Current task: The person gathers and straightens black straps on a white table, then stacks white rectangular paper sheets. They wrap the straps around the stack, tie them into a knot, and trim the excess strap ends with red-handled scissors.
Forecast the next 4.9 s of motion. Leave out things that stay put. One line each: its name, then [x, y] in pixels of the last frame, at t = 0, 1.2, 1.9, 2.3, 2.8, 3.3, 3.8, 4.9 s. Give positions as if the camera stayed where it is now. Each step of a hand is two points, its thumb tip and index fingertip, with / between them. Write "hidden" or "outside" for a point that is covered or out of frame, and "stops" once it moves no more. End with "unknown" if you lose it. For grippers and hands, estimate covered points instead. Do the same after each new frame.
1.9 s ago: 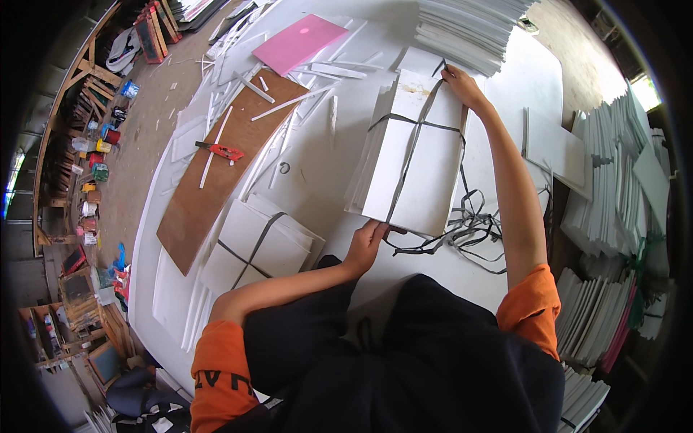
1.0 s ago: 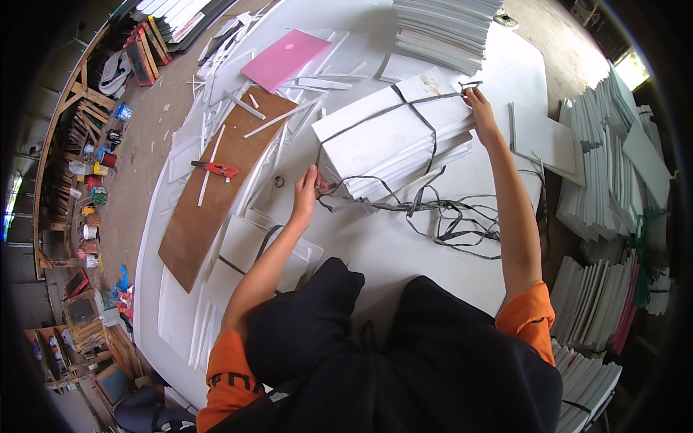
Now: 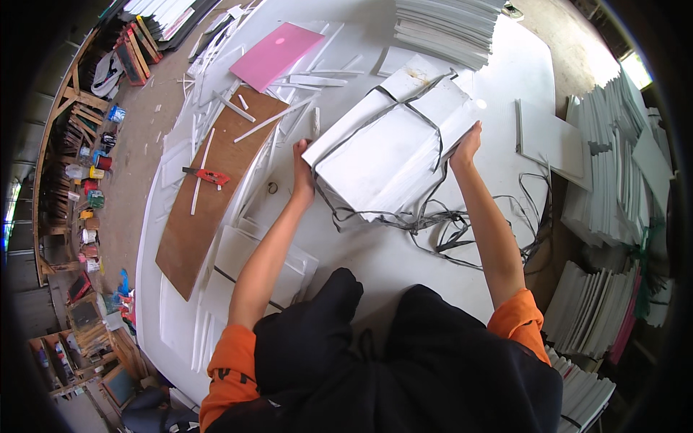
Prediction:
black tying strap: [400, 103] [403, 98] [398, 96] [402, 90] [404, 87] [398, 92] [399, 97] [365, 101]
tangle of black straps: [446, 227] [446, 227] [446, 227] [463, 228] stops
right hand: [479, 124]/[465, 118] [483, 143]/[467, 140] [455, 170]/[457, 160] [459, 210]/[459, 206] [411, 230]/[400, 210] [489, 146]/[486, 133] [457, 83]/[460, 82] [392, 117]/[400, 106]

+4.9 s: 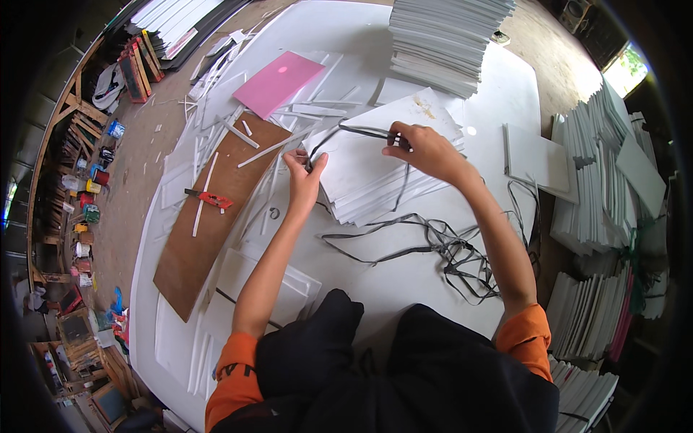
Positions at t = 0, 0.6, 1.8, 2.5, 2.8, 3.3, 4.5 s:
black tying strap: [368, 131] [415, 135] [408, 139] [382, 123] [387, 130] [385, 139] [384, 141]
left hand: [326, 156]/[302, 152] [369, 232]/[322, 188] [324, 199]/[292, 163] [280, 128]/[265, 148] [283, 140]/[267, 155] [276, 160]/[266, 176] [303, 194]/[303, 193]
right hand: [393, 146]/[400, 135] [456, 148]/[445, 151] [458, 167]/[465, 148] [472, 101]/[478, 110] [481, 118]/[490, 129] [500, 133]/[512, 147] [463, 164]/[462, 175]

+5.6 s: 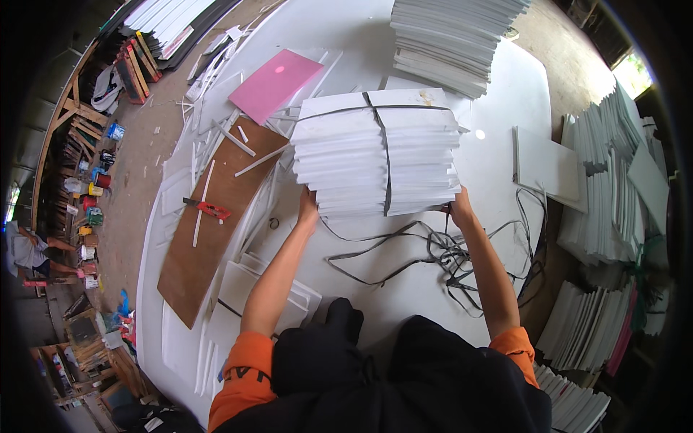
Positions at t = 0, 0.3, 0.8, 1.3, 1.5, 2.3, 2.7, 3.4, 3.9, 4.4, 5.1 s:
stack of white sheets: [377, 155] [380, 142] [377, 133] [379, 146] [382, 148] [396, 149] [402, 157] stops
black tying strap: [380, 124] [386, 134] [383, 129] [382, 142] [384, 144] [403, 147] [408, 144] [405, 152] [407, 144] [406, 164] [406, 166]
left hand: [318, 185]/[316, 180] [316, 167]/[326, 171] [312, 178]/[317, 177] [321, 198]/[319, 187] [327, 203]/[324, 190] [322, 138]/[309, 149] [333, 127]/[323, 134] [392, 122]/[399, 128] [404, 123]/[409, 128] [425, 133]/[431, 120] [448, 141]/[454, 128]
right hand: [447, 179]/[440, 180] [458, 162]/[447, 167] [462, 166]/[456, 174] [440, 200]/[450, 180] [443, 200]/[451, 184] [475, 137]/[478, 153] [470, 130]/[472, 149] [446, 119]/[446, 132] [417, 139]/[433, 150] [431, 129]/[436, 143] [447, 131]/[458, 149]

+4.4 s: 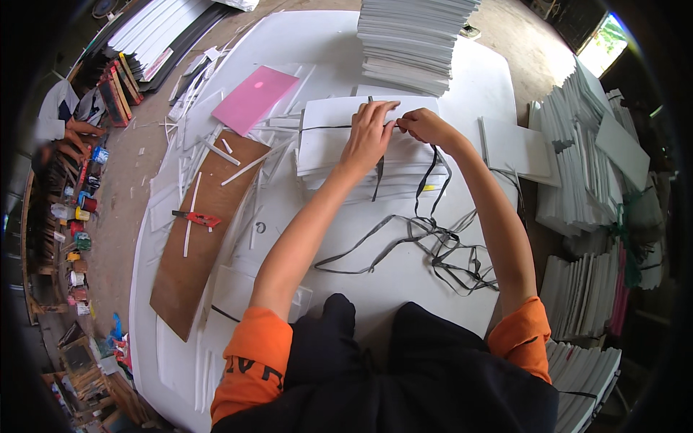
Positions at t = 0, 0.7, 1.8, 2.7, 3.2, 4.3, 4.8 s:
black tying strap: [381, 157] [382, 157] [424, 127] [377, 127] [377, 125] [408, 121] [377, 109]
left hand: [395, 124]/[399, 112] [416, 129]/[420, 119] [417, 127]/[415, 134] [418, 115]/[420, 123] [418, 114]/[421, 126] [404, 101]/[399, 116] [366, 136]/[349, 104]
right hand: [400, 121]/[406, 134] [414, 120]/[425, 135] [483, 111]/[496, 111] [430, 104]/[427, 116] [438, 102]/[422, 117] [435, 113]/[443, 93] [415, 118]/[409, 107]

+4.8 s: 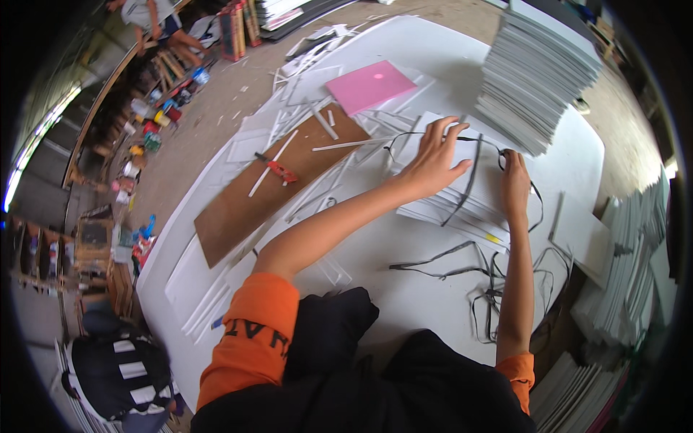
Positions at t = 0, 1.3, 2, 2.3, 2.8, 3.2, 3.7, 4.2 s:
black tying strap: [479, 143] [484, 154] [467, 142] [501, 152] [477, 158] [481, 160] [484, 157] [488, 157]
red utility knife: [279, 170] [340, 135] [516, 154] [524, 164] [526, 167] [600, 217] [542, 247] [541, 202]
left hand: [462, 162]/[458, 128] [355, 155]/[339, 134] [496, 164]/[505, 140] [498, 154]/[508, 140] [509, 154]/[506, 164] [509, 142]/[503, 155] [511, 142]/[516, 152] [508, 142]/[512, 146]
right hand: [508, 164]/[506, 152] [515, 168]/[516, 163] [516, 154]/[507, 154] [532, 158]/[521, 153] [542, 161]/[533, 155] [610, 210]/[604, 198] [552, 249]/[539, 249] [542, 220]/[553, 206]

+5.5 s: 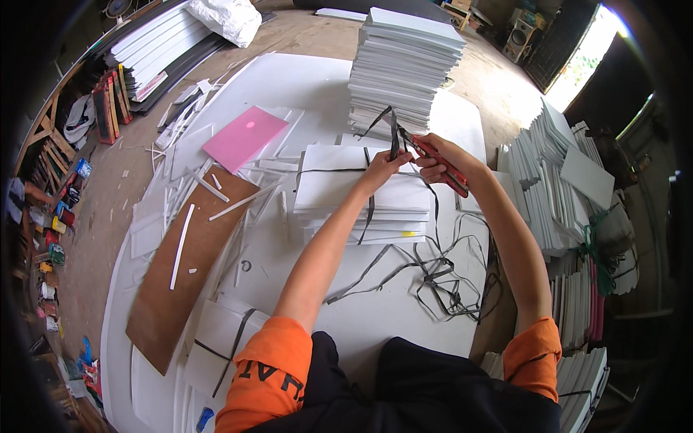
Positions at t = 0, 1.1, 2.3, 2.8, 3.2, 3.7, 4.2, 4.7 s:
black tying strap: [374, 168] [387, 163] [389, 141] [381, 133] [366, 167] [364, 162] [364, 168] [363, 169]
red utility knife: [435, 159] [461, 236] [465, 246] stops
left hand: [409, 154]/[409, 159] [389, 146]/[386, 162] [385, 124]/[393, 138] [360, 114]/[372, 124] [349, 116]/[355, 125] [337, 152]/[333, 150] [361, 171]/[358, 169] [360, 168]/[365, 172]
right hand: [421, 139]/[425, 154] [458, 229]/[462, 238] [455, 161]/[460, 165] [398, 154]/[396, 155] [361, 174]/[373, 174] [364, 169]/[373, 171] [366, 167]/[374, 170] [397, 167]/[393, 166]

